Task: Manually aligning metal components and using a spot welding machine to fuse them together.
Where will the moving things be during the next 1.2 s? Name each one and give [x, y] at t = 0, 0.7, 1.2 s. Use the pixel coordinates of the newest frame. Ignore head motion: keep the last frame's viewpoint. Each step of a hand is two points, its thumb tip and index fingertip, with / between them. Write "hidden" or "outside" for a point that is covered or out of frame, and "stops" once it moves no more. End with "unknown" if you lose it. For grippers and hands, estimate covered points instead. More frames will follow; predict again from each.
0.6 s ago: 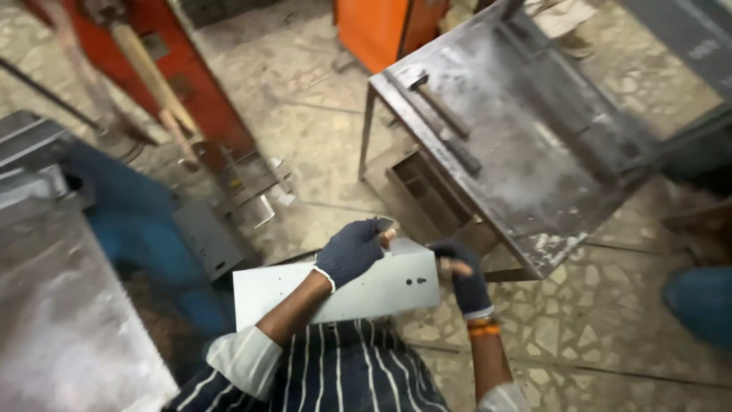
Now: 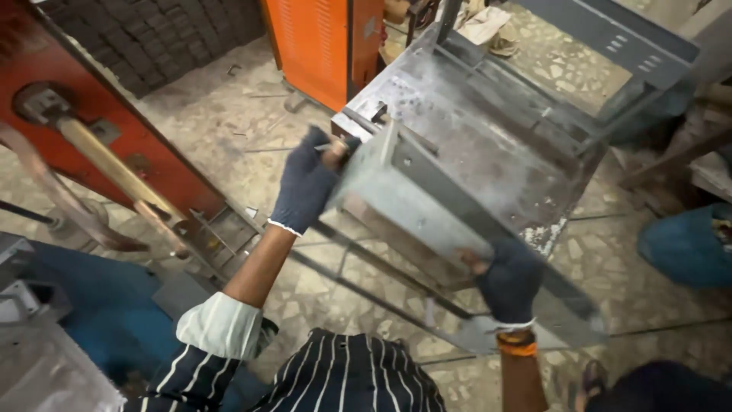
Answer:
gray sheet-metal frame with vent slots: [446, 229] [469, 63] [519, 46]
small thin metal piece: [324, 147] [317, 138] [395, 117]
left hand: [341, 144]/[342, 152] [335, 122]/[332, 143] [414, 104]/[410, 123]
right hand: [458, 251]/[489, 249] [452, 59]/[493, 48] [468, 28]/[491, 20]

